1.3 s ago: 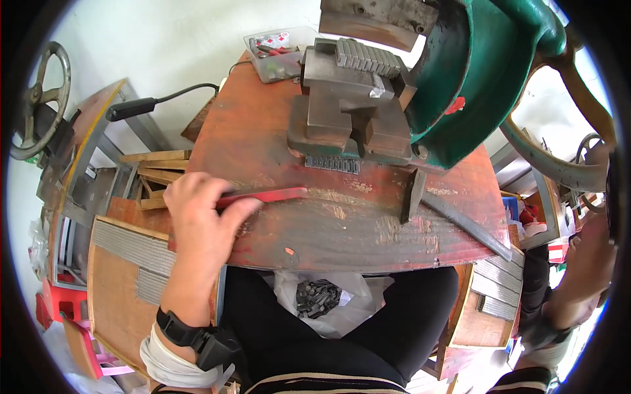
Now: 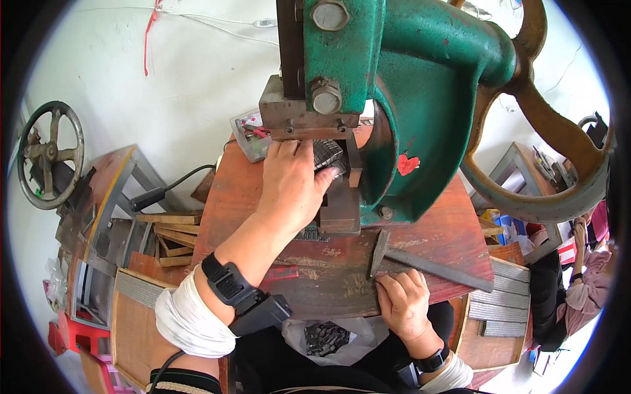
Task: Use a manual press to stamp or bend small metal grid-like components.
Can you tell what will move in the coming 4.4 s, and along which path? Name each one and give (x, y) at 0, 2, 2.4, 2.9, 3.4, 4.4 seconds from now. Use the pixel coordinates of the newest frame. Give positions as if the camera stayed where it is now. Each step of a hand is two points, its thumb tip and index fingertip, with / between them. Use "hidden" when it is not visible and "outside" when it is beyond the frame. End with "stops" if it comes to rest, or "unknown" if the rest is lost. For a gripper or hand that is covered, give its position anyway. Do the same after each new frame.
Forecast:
grid-like stack of metal strips: (320, 155) (312, 286) (302, 290) (302, 290) (295, 290) (300, 290)
left hand: (330, 170)/(312, 143) (316, 304)/(311, 265) (307, 307)/(296, 269) (302, 310)/(291, 271) (296, 306)/(283, 266) (303, 306)/(297, 274)
right hand: (381, 286)/(380, 279) (327, 310)/(336, 258) (326, 301)/(310, 265) (325, 302)/(310, 266) (316, 313)/(290, 291) (326, 301)/(309, 280)

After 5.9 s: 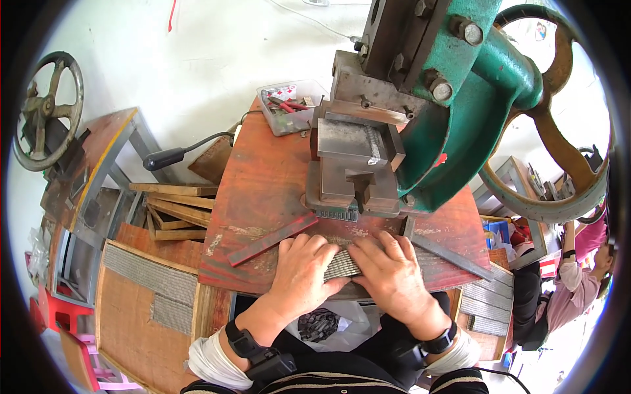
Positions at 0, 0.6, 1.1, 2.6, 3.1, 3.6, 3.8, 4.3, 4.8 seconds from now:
metal-handled hammer: (435, 249) (426, 260) (387, 267) (389, 270) (413, 278) (418, 273) (389, 277) (381, 278) (382, 282)
left hand: (342, 282)/(336, 252) (338, 287)/(332, 259) (341, 287)/(335, 257) (345, 287)/(336, 257) (341, 289)/(333, 259) (338, 287)/(327, 257) stops
right hand: (361, 280)/(356, 247) (406, 262)/(405, 239) (368, 269)/(368, 248) (373, 269)/(374, 254) (394, 283)/(396, 261) (403, 277)/(402, 249) (373, 282)/(364, 253) (362, 284)/(355, 253) (360, 285)/(353, 256)

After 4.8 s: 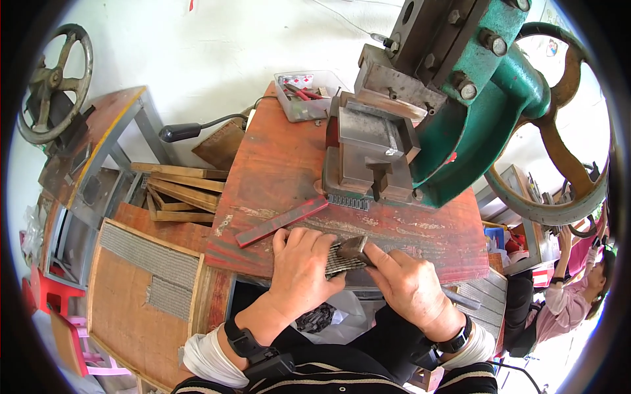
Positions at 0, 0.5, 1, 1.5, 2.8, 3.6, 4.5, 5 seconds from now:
metal-handled hammer: (392, 269) (409, 267) (393, 270) (389, 262) (400, 277) (416, 277) (427, 267) (441, 247)
right hand: (368, 273)/(365, 243) (385, 274)/(387, 241) (376, 279)/(373, 248) (374, 267)/(368, 235) (383, 282)/(377, 252) (395, 281)/(397, 254) (405, 268)/(406, 241) (405, 253)/(403, 231)

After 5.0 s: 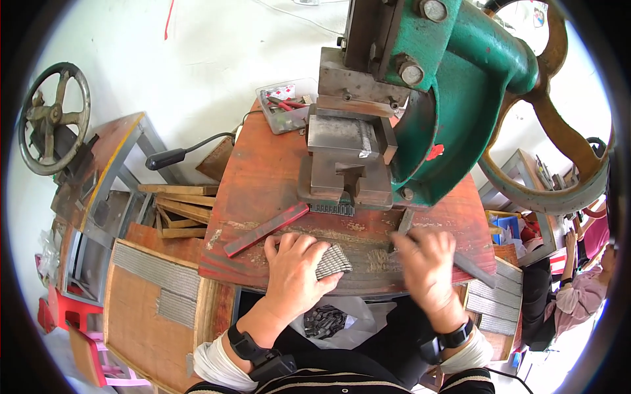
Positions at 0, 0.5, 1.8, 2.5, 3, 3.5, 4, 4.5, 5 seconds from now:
metal-handled hammer: (434, 248) (434, 246) (434, 246) (440, 246) (393, 268) (401, 273) (397, 269) (427, 262) (439, 247)
left hand: (333, 275)/(325, 248) (335, 279)/(329, 249) (342, 275)/(329, 246) (346, 275)/(335, 247) (344, 275)/(334, 246) (343, 275)/(333, 246) (342, 276)/(331, 247) (340, 281)/(328, 244) (318, 280)/(312, 246)
right hand: (398, 257)/(393, 234) (361, 279)/(348, 257) (348, 302)/(345, 259) (429, 241)/(430, 224) (375, 275)/(371, 246) (376, 279)/(374, 252) (377, 273)/(372, 242) (409, 262)/(406, 236) (346, 276)/(329, 234)

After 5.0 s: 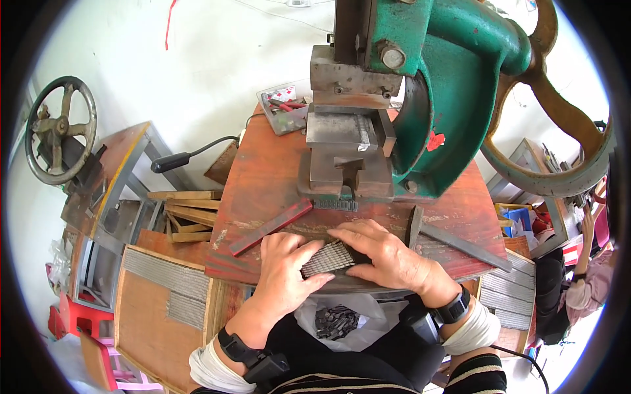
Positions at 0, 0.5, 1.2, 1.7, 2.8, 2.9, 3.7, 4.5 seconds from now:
grid-like stack of metal strips: (327, 260) (331, 253) (386, 251) (375, 253) (337, 263) (337, 263) (341, 264) (336, 262)
metal-handled hammer: (444, 237) (444, 237) (444, 237) (444, 237) (427, 245) (416, 253) (388, 264) (438, 242)
left hand: (323, 278)/(317, 243) (326, 271)/(319, 239) (384, 270)/(378, 229) (369, 275)/(367, 238) (341, 280)/(337, 248) (341, 280)/(336, 249) (342, 280)/(337, 247) (340, 288)/(330, 249)
right hand: (351, 272)/(332, 230) (353, 268)/(341, 233) (406, 270)/(402, 218) (395, 270)/(390, 224) (419, 248)/(417, 227) (407, 257)/(403, 232) (384, 272)/(367, 242) (427, 249)/(421, 223)

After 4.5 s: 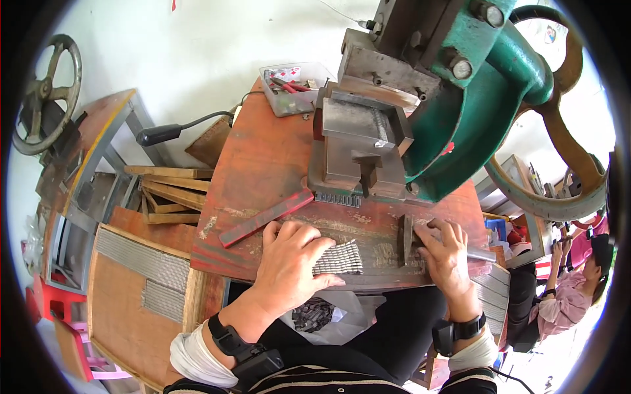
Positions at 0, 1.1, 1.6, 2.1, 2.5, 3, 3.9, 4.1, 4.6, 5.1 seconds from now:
grid-like stack of metal strips: (334, 259) (351, 262) (351, 260) (331, 260) (334, 259) (332, 258) (335, 259) (335, 258) (334, 260) (344, 257)
metal-handled hammer: (436, 245) (441, 244) (441, 244) (441, 244) (436, 244) (401, 267) (391, 272) (433, 255) (439, 239) (439, 239)
left hand: (336, 285)/(330, 245) (346, 278)/(341, 240) (348, 277)/(343, 240) (321, 279)/(329, 245) (332, 279)/(329, 245) (333, 277)/(332, 243) (331, 278)/(331, 243) (330, 281)/(326, 245) (323, 281)/(323, 244) (334, 279)/(330, 236)
right hand: (421, 251)/(420, 225) (368, 281)/(366, 220) (368, 279)/(366, 218) (349, 276)/(341, 243) (421, 257)/(423, 226) (387, 262)/(384, 237) (370, 280)/(363, 253) (414, 256)/(409, 227) (357, 281)/(348, 239) (360, 281)/(362, 222)

